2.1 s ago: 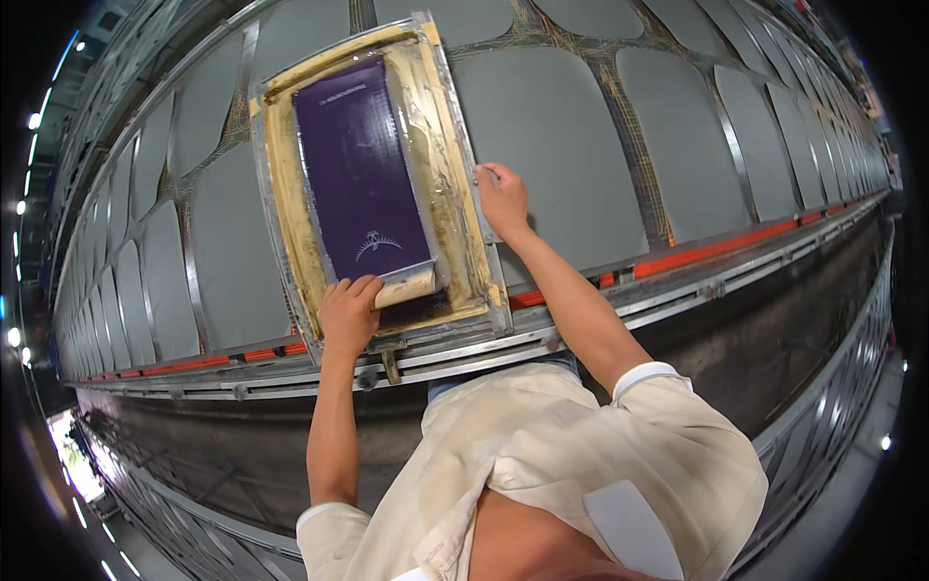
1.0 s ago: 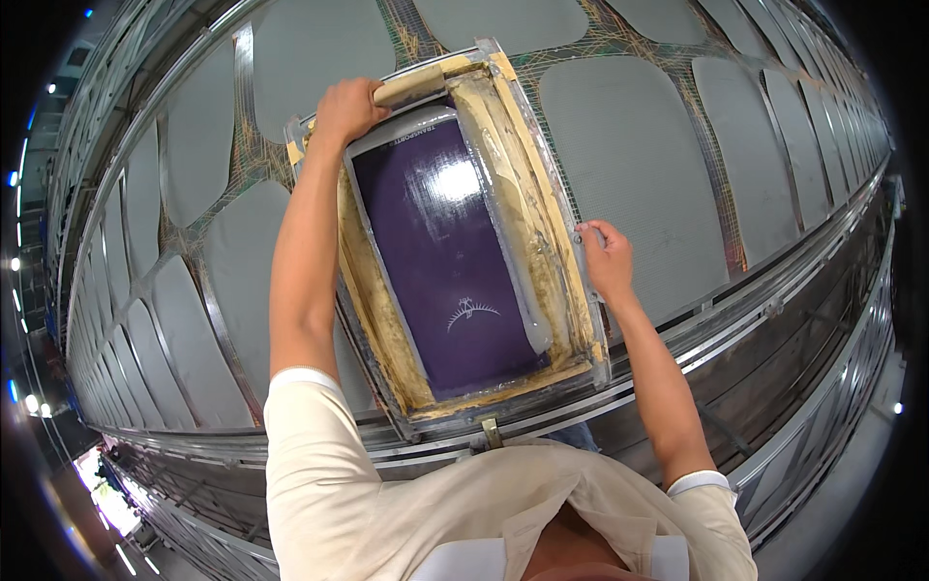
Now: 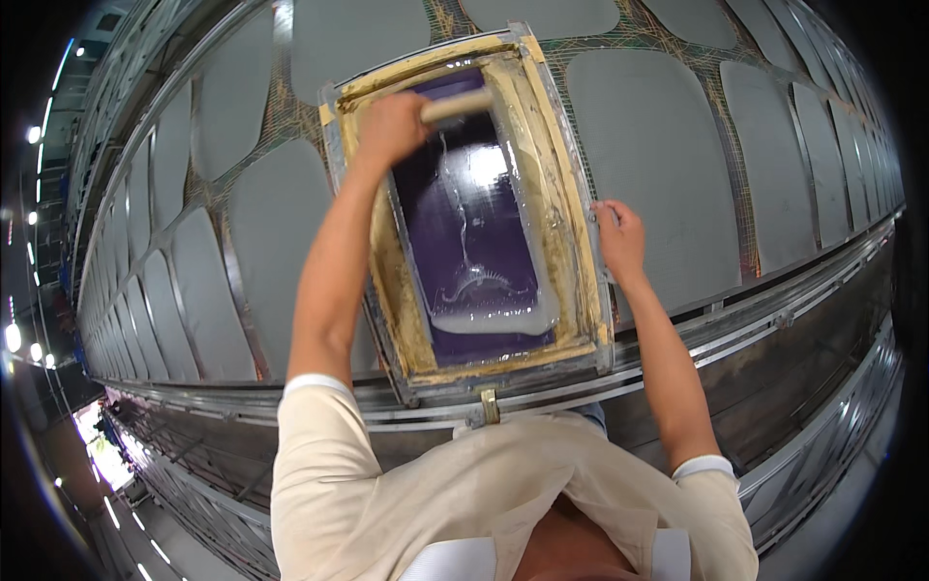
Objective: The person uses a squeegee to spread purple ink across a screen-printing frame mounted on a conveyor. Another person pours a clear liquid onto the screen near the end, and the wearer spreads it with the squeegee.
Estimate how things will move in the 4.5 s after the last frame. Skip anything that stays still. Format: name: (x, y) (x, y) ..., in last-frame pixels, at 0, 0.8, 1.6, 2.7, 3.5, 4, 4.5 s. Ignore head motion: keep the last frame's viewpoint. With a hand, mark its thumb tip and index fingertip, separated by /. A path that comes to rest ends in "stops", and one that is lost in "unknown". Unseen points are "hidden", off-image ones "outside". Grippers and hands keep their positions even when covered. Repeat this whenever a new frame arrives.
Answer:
wooden-handled squeegee: (434, 110) (488, 334) (323, 374) (271, 144) (283, 238) (276, 158) (327, 362)
screen-printing frame with purple mesh: (464, 218) (459, 215) (305, 259) (302, 262) (309, 262) stops
left hand: (430, 127)/(428, 115) (474, 337)/(485, 324) (319, 387)/(317, 369) (269, 158)/(269, 144) (280, 246)/(281, 234) (274, 180)/(273, 165) (322, 367)/(325, 357)
right hand: (600, 208)/(597, 210) (589, 192)/(585, 191) (400, 232)/(407, 227) (402, 258)/(407, 259) (403, 247)/(411, 247) (407, 253)/(412, 254) (399, 229)/(402, 226)

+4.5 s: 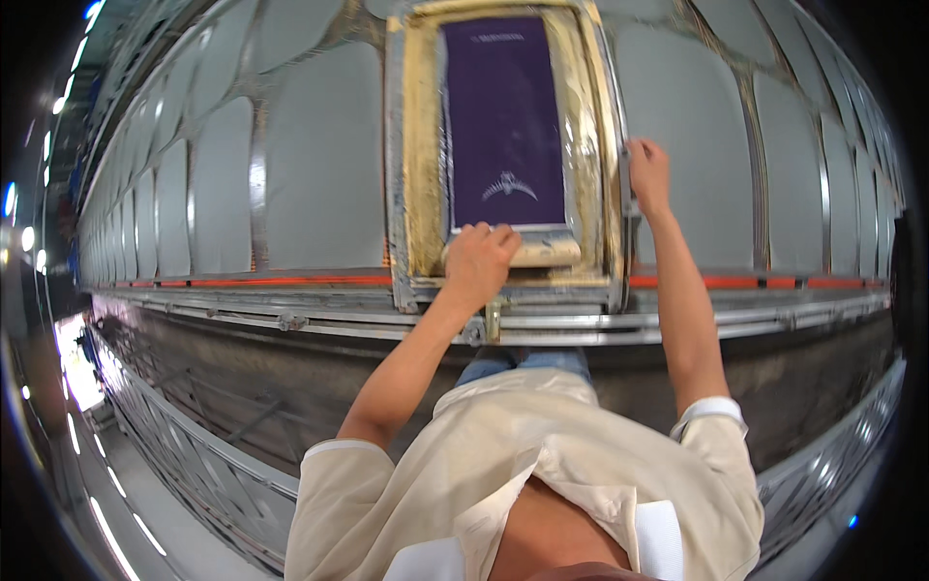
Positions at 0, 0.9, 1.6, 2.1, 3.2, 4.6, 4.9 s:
wooden-handled squeegee: (515, 251) (323, 262) (336, 142) (341, 42) (341, 41) (230, 244) (233, 274)
screen-printing frame with purple mesh: (505, 142) (337, 150) (350, 154) (342, 150) (344, 149) (236, 169) (248, 174)
left hand: (501, 258)/(516, 245) (317, 274)/(321, 255) (321, 153)/(332, 142) (334, 53)/(336, 42) (334, 52)/(337, 40) (229, 249)/(230, 239) (228, 281)/(230, 267)
right hand: (631, 139)/(626, 139) (442, 136)/(442, 137) (452, 156)/(454, 161) (445, 159)/(446, 165) (446, 161)/(448, 167) (291, 158)/(301, 155) (302, 160)/(311, 159)

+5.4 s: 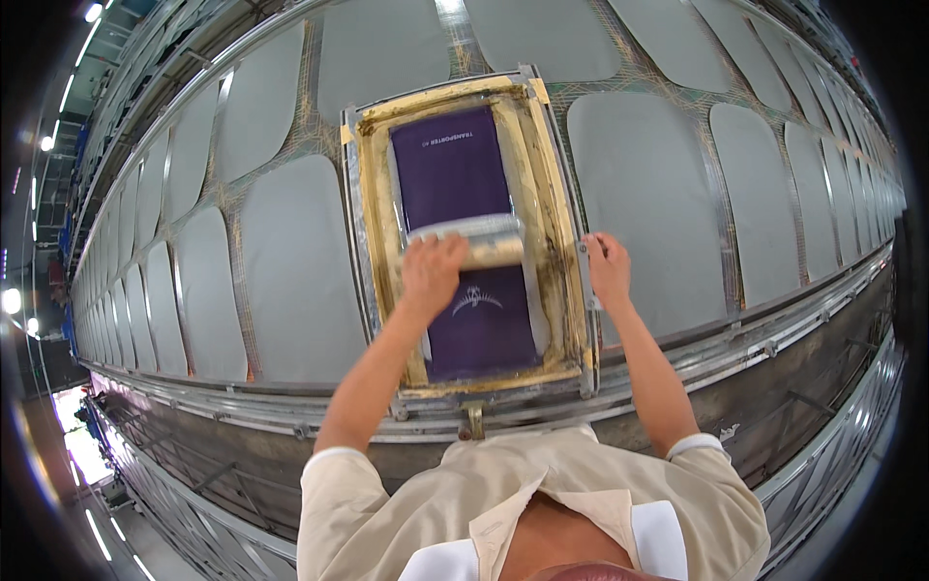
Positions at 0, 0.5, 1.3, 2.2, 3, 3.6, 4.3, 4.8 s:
wooden-handled squeegee: (464, 253) (441, 100) (466, 244) (486, 339) (348, 359) (315, 356) (295, 167) (317, 362)
screen-printing frame with purple mesh: (464, 235) (462, 234) (465, 239) (470, 231) (340, 259) (323, 269) (316, 270) (320, 262)
left hand: (444, 261)/(463, 242) (434, 113)/(429, 100) (452, 253)/(462, 237) (467, 339)/(481, 330) (340, 365)/(344, 349) (308, 362)/(315, 348) (292, 180)/(287, 169) (307, 365)/(316, 356)
right hand: (590, 238)/(587, 242) (592, 247)/(585, 251) (591, 235)/(587, 236) (597, 224)/(589, 226) (450, 243)/(449, 243) (414, 263)/(417, 265) (409, 271)/(416, 271) (414, 252)/(418, 254)

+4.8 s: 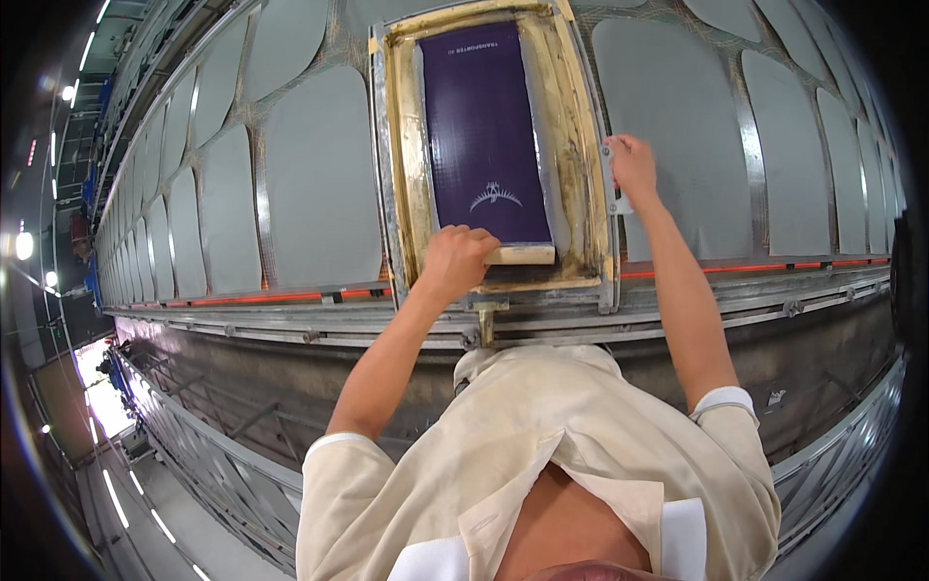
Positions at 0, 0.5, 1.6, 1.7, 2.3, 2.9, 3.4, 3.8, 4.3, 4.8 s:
wooden-handled squeegee: (493, 254) (462, 16) (362, 274) (360, 282) (346, 282) (335, 64) (345, 260) (335, 126) (338, 95) (346, 283)
screen-printing frame with purple mesh: (486, 142) (483, 144) (363, 169) (358, 176) (357, 184) (353, 177) (350, 180) (352, 180) (351, 182) (358, 178)
left hand: (477, 259)/(494, 246) (455, 29)/(450, 21) (363, 284)/(367, 265) (355, 290)/(359, 271) (338, 290)/(347, 270) (330, 79)/(331, 66) (332, 256)/(343, 247) (327, 137)/(330, 125) (331, 108)/(331, 98) (339, 287)/(343, 273)
right hand: (613, 141)/(607, 146) (612, 158)/(613, 165) (481, 152)/(481, 152) (469, 155)/(469, 156) (457, 168)/(461, 171) (455, 178)/(456, 181) (448, 164)/(458, 165) (452, 171)/(459, 172) (453, 174)/(455, 175) (452, 154)/(459, 151)

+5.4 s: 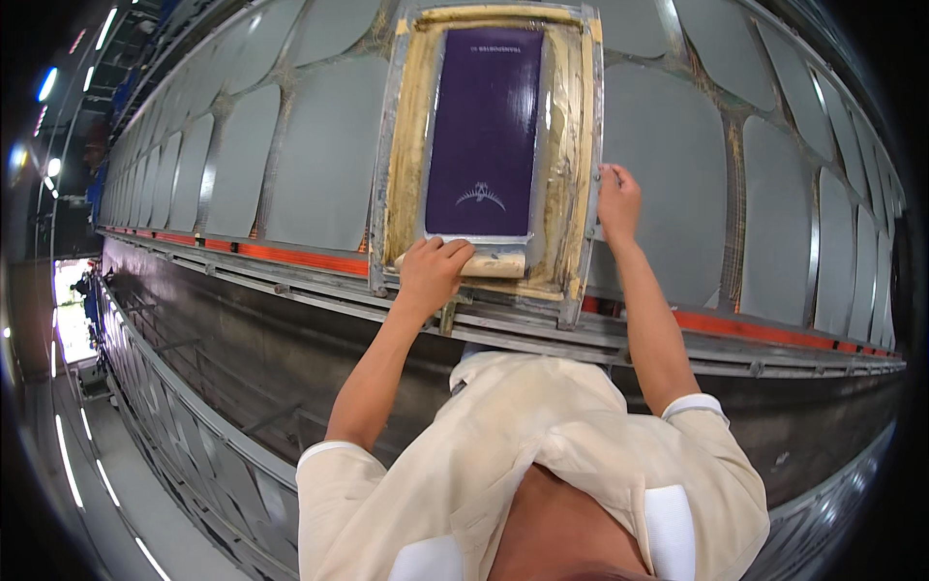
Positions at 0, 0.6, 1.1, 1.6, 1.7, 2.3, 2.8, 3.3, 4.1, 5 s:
wooden-handled squeegee: (464, 261) (485, 142) (503, 39) (468, 251) (474, 224) (500, 61) (473, 258) (469, 247) (463, 183) (470, 175)
left hand: (463, 276)/(478, 254) (470, 145)/(481, 138) (494, 51)/(498, 40) (455, 244)/(475, 233) (460, 217)/(478, 206) (491, 74)/(493, 61) (461, 260)/(476, 245) (452, 260)/(469, 237) (445, 191)/(469, 170) (453, 177)/(472, 166)
right hand: (609, 171)/(606, 172) (607, 185)/(602, 187) (599, 184)/(603, 189) (597, 174)/(600, 178) (599, 172)/(603, 175) (604, 184)/(606, 191) (609, 171)/(609, 174) (609, 169)/(604, 170) (604, 178)/(602, 184) (605, 172)/(599, 176)

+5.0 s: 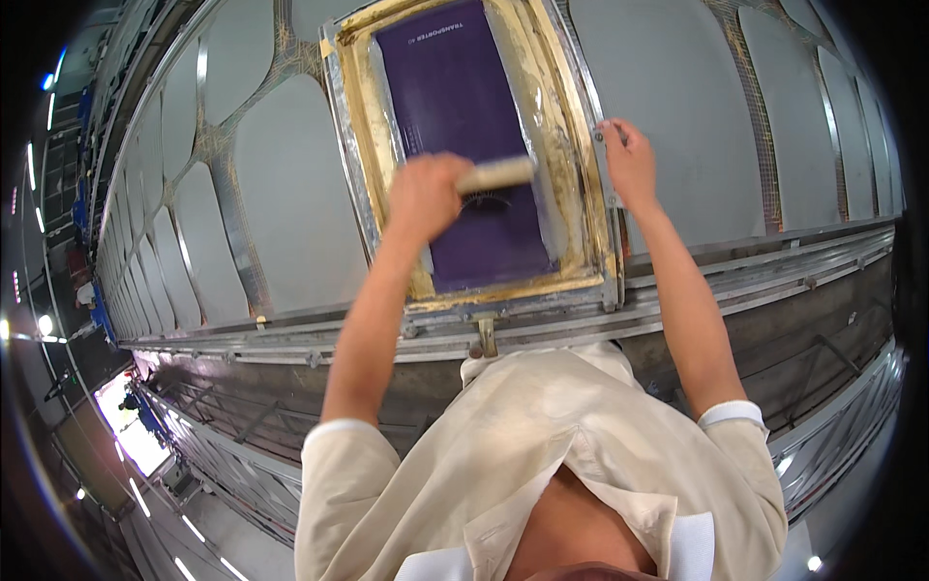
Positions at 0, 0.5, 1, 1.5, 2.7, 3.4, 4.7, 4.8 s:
wooden-handled squeegee: (469, 179) (433, 43) (449, 94) (486, 270) (282, 147) (296, 192) (320, 290) (328, 299)
screen-printing frame with purple mesh: (464, 145) (462, 144) (466, 144) (467, 140) (313, 199) (313, 202) (313, 197) (318, 195)
left hand: (452, 187)/(466, 168) (421, 57)/(427, 41) (442, 110)/(447, 92) (469, 275)/(484, 254) (271, 159)/(280, 142) (287, 203)/(292, 190) (310, 289)/(317, 280) (319, 301)/(324, 290)
right hand: (605, 124)/(599, 127) (607, 135)/(603, 138) (610, 131)/(604, 135) (612, 107)/(608, 107) (407, 178)/(412, 180) (401, 173)/(411, 172) (401, 165)/(409, 164) (404, 161)/(414, 158)

